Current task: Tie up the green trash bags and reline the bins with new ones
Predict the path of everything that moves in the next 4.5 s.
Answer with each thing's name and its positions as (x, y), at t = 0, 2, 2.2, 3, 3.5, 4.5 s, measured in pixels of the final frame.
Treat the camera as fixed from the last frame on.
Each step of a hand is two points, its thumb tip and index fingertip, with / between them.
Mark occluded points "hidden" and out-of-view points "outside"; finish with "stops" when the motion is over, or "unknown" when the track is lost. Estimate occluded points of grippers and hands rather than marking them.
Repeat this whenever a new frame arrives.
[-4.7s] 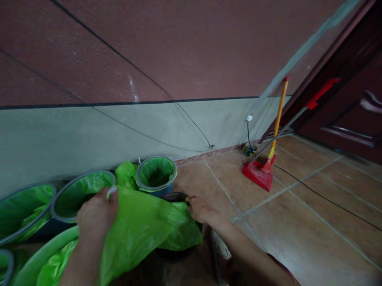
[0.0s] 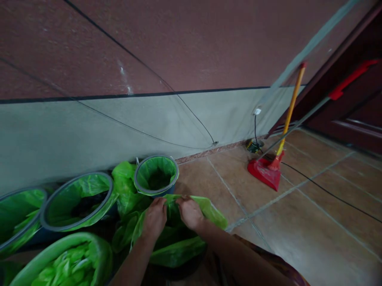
green plastic trash bag: (176, 232) (176, 225) (179, 233) (184, 243) (181, 241) (177, 231)
left hand: (164, 204)/(168, 201) (188, 250)/(191, 246) outside/(198, 280) (191, 200)/(190, 189) (177, 197)/(179, 195) (152, 265)/(158, 264)
right hand: (181, 206)/(177, 206) (204, 207)/(203, 206) (208, 215)/(206, 212) (207, 202)/(203, 202) (202, 221)/(195, 218) (200, 259)/(200, 268)

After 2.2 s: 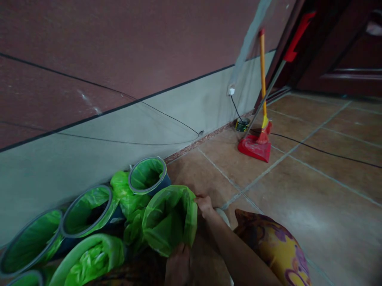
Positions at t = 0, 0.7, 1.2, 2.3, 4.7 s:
green plastic trash bag: (169, 219) (174, 226) (172, 225) (167, 218) (168, 219)
left hand: (185, 258)/(190, 251) (175, 191)/(174, 182) (166, 191)/(168, 189) (149, 246)/(156, 246) (169, 257)/(174, 259)
right hand: (194, 200)/(193, 198) (192, 189)/(190, 190) (189, 206)/(183, 205) (189, 235)/(188, 242) (181, 251)/(181, 251)

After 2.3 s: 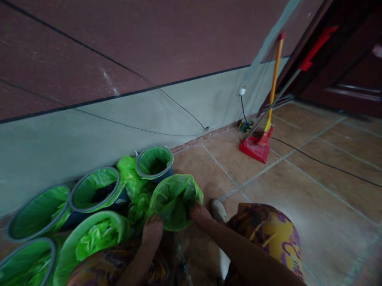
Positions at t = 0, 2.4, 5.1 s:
left hand: (158, 224)/(163, 225) (176, 233)/(180, 236) (162, 217)/(162, 220)
right hand: (193, 218)/(193, 222) (186, 230)/(186, 230) (190, 230)/(188, 231)

